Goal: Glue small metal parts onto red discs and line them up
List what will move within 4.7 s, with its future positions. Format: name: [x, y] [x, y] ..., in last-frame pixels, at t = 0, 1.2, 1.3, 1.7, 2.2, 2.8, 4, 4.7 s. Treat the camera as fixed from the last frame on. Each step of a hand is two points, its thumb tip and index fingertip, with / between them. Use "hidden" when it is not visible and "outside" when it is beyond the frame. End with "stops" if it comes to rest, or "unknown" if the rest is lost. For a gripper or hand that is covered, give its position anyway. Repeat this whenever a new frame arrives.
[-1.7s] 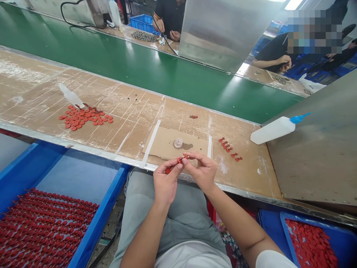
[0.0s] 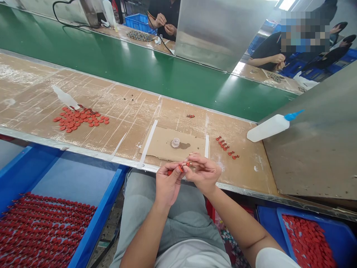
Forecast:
red disc with metal part attached: [184, 165] [242, 162] [242, 162] [238, 160] stops
red disc: hidden [179, 171] [178, 171] [179, 171] [180, 172] [179, 172] [186, 169] [166, 156]
left hand: [180, 168]/[177, 168] [175, 160]/[185, 158] [175, 160]/[185, 158] [174, 159]/[186, 155] [177, 162]/[189, 158] [180, 167]/[191, 160] [180, 167]/[184, 159] [165, 159]/[165, 152]
right hand: [184, 167]/[190, 159] [242, 162]/[247, 158] [242, 162]/[246, 158] [243, 167]/[249, 161] [183, 177]/[182, 171] [184, 175]/[182, 169] [191, 170]/[193, 167] [191, 129]/[192, 124]

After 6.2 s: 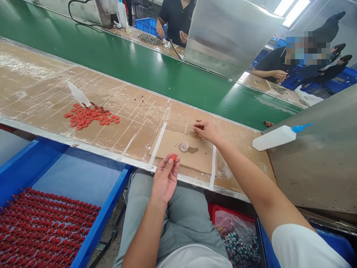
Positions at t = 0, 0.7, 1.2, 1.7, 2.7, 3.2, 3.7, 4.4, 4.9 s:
red disc: [173, 158] [175, 157] [176, 157] [176, 157] [177, 159] [176, 159] [176, 160] [179, 167] [181, 168]
small red and metal part: [196, 127] [191, 140] [189, 141] [187, 142] [182, 157] [181, 157] [180, 158] [181, 163] [184, 164]
left hand: [171, 161]/[170, 155] [174, 161]/[172, 156] [175, 161]/[174, 155] [174, 161]/[173, 156] [175, 162]/[175, 157] [175, 162]/[175, 157] [176, 163]/[175, 159] [177, 173]/[173, 169] [179, 177]/[175, 162]
right hand: [194, 129]/[193, 127] [192, 143]/[193, 137] [190, 145]/[188, 141] [188, 145]/[186, 143] [184, 161]/[185, 156] [182, 162]/[182, 158] [183, 163]/[182, 159] [180, 170]/[184, 160] [182, 173]/[185, 156]

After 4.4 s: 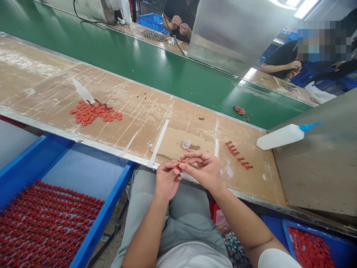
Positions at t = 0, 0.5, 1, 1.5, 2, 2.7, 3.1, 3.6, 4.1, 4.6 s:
red disc: [180, 164] [182, 165] [179, 163] [162, 151] [151, 135] [151, 132] [149, 133] [147, 125] stops
small red and metal part: [182, 160] [185, 162] [181, 161] [164, 147] [153, 132] [153, 129] [151, 130] [149, 121] stops
red disc: [176, 171] [178, 175] [175, 173] [159, 156] [148, 139] [148, 135] [146, 136] [145, 128] hidden hidden
bunch of small red and metal parts: [240, 110] [240, 110] [240, 110] [240, 110] [224, 93] [202, 97] [201, 107] [200, 119] stops
left hand: [178, 169]/[174, 166] [179, 174]/[176, 159] [175, 173]/[174, 163] [157, 157]/[156, 145] [148, 141]/[143, 129] [146, 136]/[144, 127] [145, 137]/[143, 127] [143, 128]/[143, 121] stops
right hand: [181, 167]/[185, 157] [183, 170]/[186, 153] [180, 168]/[181, 152] [226, 105]/[236, 100] [215, 102]/[227, 99] [198, 103]/[197, 99] [198, 112]/[195, 105] [183, 99]/[182, 96] [193, 102]/[191, 105] [184, 97]/[184, 97]

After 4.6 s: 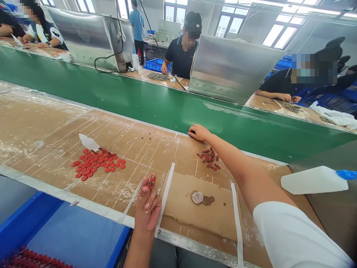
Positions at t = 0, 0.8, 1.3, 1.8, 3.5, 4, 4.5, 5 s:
red disc: [151, 183] [150, 184] [153, 185] [158, 195] outside outside outside outside
small red and metal part: [153, 179] [152, 179] [155, 181] [161, 191] outside outside outside outside
left hand: [145, 187]/[146, 180] [144, 186]/[146, 180] [147, 186]/[149, 181] [157, 202]/[154, 193] outside outside outside outside
right hand: [189, 134]/[189, 134] [215, 138]/[215, 142] [213, 151]/[214, 152] [199, 144]/[198, 144] outside outside outside outside

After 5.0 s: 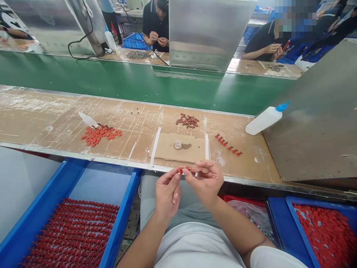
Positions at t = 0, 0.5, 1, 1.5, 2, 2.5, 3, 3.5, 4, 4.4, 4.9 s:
red disc: [181, 170] [183, 170] [223, 165] [249, 162] [243, 157] stops
small red and metal part: [187, 168] [189, 169] [231, 164] [254, 165] [246, 156] stops
red disc: hidden hidden hidden [184, 180] [186, 179] [183, 183] [178, 180] [161, 175] [157, 179] [156, 177] [156, 175]
small red and metal part: hidden hidden hidden hidden hidden hidden hidden hidden [198, 124] [202, 124] [194, 139]
left hand: [178, 175]/[179, 169] [181, 174]/[181, 169] [183, 168]/[187, 166] [182, 167]/[189, 162] [181, 163]/[193, 160] [179, 168]/[189, 165] [177, 184]/[179, 176] [161, 178]/[162, 172] [156, 182]/[156, 177] [157, 180]/[156, 176] [155, 177]/[154, 173]
right hand: [184, 172]/[197, 166] [185, 170]/[194, 164] [224, 167]/[234, 164] [247, 160]/[252, 157] [236, 170]/[239, 165] [185, 187]/[183, 181] [181, 182]/[181, 175] [191, 142]/[191, 142] [196, 125]/[197, 125] [198, 125]/[198, 124] [192, 140]/[190, 139]

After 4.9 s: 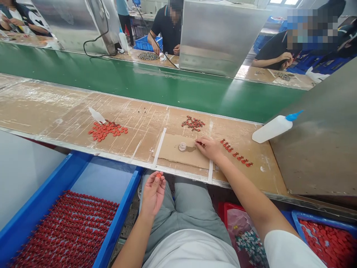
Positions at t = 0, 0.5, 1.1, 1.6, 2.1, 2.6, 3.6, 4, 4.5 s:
red disc: [159, 175] [161, 156] [165, 152] [165, 151] [165, 151] [172, 152] [177, 156] stops
small red and metal part: [199, 142] [198, 136] [185, 142] [184, 143] [183, 143] [189, 140] [181, 154] stops
left hand: [158, 177]/[157, 173] [161, 159]/[159, 154] [165, 154]/[163, 150] [165, 153]/[163, 150] [165, 153]/[163, 150] [171, 155]/[170, 150] [177, 159]/[175, 154] stops
right hand: [197, 143]/[195, 142] [194, 136]/[194, 133] [185, 145]/[183, 142] [184, 144]/[182, 143] [183, 145]/[181, 144] [190, 142]/[191, 138] [182, 159]/[184, 154] [181, 159]/[182, 154] [180, 159]/[180, 155]

